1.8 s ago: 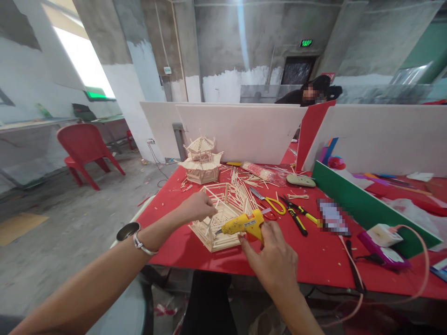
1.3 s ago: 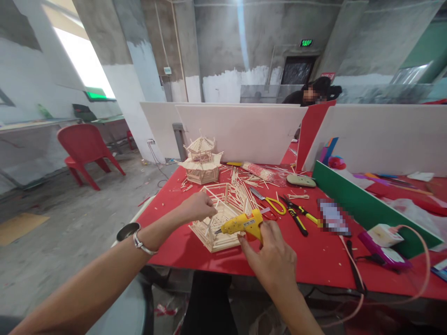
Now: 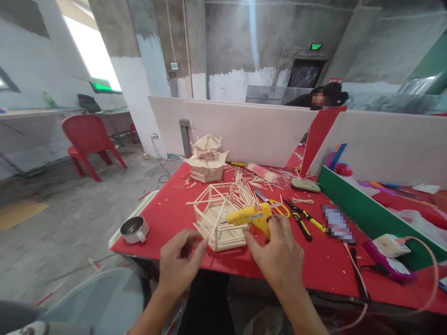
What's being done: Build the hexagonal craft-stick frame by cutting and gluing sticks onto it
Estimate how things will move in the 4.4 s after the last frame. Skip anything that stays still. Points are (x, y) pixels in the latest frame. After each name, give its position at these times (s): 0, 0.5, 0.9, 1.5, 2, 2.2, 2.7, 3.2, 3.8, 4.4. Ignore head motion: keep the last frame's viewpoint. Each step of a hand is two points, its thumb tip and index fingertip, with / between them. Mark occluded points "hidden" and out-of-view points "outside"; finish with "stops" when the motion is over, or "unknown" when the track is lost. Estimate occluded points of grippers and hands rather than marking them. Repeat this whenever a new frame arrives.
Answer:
yellow hot glue gun: (258, 216) (252, 211) (247, 209) (246, 208) (249, 210) stops
left hand: (204, 238)/(201, 241) (200, 237)/(203, 246) (200, 236)/(202, 246) (200, 237)/(202, 246) (200, 237)/(202, 246) (200, 237)/(202, 246) (200, 237)/(202, 246) (200, 238)/(202, 247) (204, 245)/(203, 250) (200, 248)/(202, 247)
right hand: (251, 228)/(264, 222) (248, 222)/(259, 215) (247, 218)/(254, 211) (250, 218)/(253, 210) (252, 219)/(258, 213) (252, 220)/(257, 214) (252, 218)/(257, 216) (252, 220)/(259, 213) (247, 222)/(258, 213) (245, 225)/(255, 217)

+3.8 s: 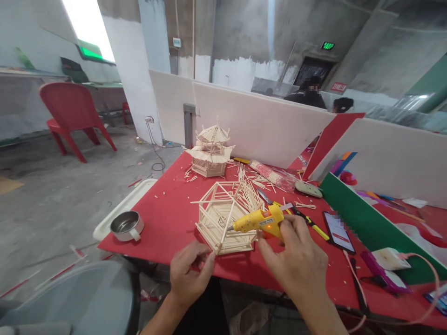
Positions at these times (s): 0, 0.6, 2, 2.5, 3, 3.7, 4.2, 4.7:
yellow hot glue gun: (267, 220) (267, 221) (219, 187) (219, 187) (218, 186) (217, 184) (218, 184) (218, 187)
left hand: (211, 253)/(211, 258) (209, 257)/(211, 256) (188, 215)/(190, 215) stops
right hand: (265, 231)/(276, 222) (262, 234)/(273, 226) (231, 195)/(230, 182) (232, 193)/(230, 183) (232, 192)/(229, 182) (230, 190)/(228, 182) (232, 191)/(229, 182) (232, 193)/(230, 185)

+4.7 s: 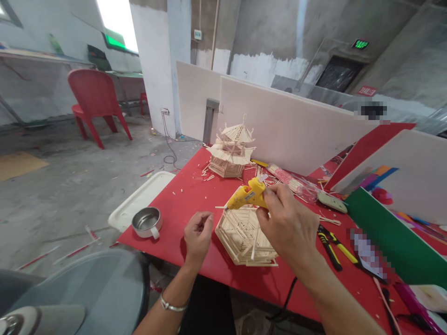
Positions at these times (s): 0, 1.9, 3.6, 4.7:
yellow hot glue gun: (253, 194) (320, 268) stops
hexagonal craft-stick frame: (243, 234) (243, 234) (247, 222) (280, 239)
left hand: (211, 217)/(212, 218) (215, 238)/(211, 229) (207, 214)/(214, 214) (239, 267)/(236, 256)
right hand: (268, 202)/(264, 192) (332, 281)/(342, 273) unknown

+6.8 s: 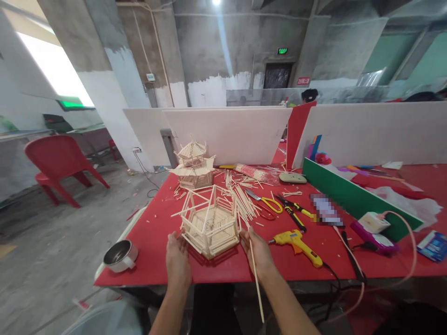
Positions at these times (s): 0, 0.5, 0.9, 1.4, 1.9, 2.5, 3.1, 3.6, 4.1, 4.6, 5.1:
long wooden stick: (255, 272) (247, 250) (242, 237) (249, 261) (281, 246) (218, 249) stops
left hand: (170, 237)/(178, 231) (170, 222)/(179, 219) (168, 221)/(177, 218) (169, 218)/(180, 215) (163, 235)/(167, 236) (210, 228)/(206, 246) (205, 229)/(209, 230) (210, 229)/(214, 226) (212, 228)/(215, 229) stops

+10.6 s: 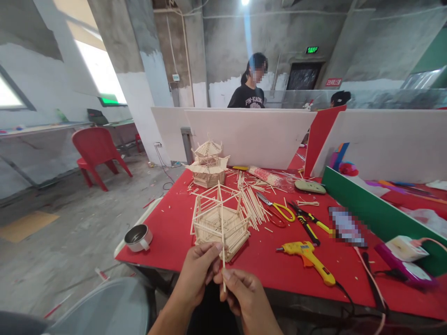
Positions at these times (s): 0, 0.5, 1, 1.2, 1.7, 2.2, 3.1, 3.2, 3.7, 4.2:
long wooden stick: (223, 244) (223, 243) (224, 243) (224, 243) (223, 243) (249, 283) (266, 238) (264, 236) (265, 237) hidden
scissors with yellow and red handles: (277, 207) (277, 207) (277, 207) (277, 207) (277, 207) (277, 207) (273, 203) (272, 203) (297, 189) (291, 283)
left hand: (224, 242)/(225, 253) (223, 240)/(226, 250) (223, 239)/(226, 247) (222, 238)/(226, 246) (223, 237)/(227, 244) (257, 241)/(258, 241) (268, 239)/(267, 237) (267, 237)/(265, 236) (270, 242)/(263, 236) (284, 267)/(279, 261)
right hand: (226, 270)/(214, 286) (227, 267)/(215, 283) (227, 266)/(215, 283) (227, 267)/(215, 283) (226, 268)/(213, 284) (246, 322)/outside (277, 214)/(278, 205) (278, 213)/(278, 203) (290, 201)/(299, 192) (278, 291)/(285, 257)

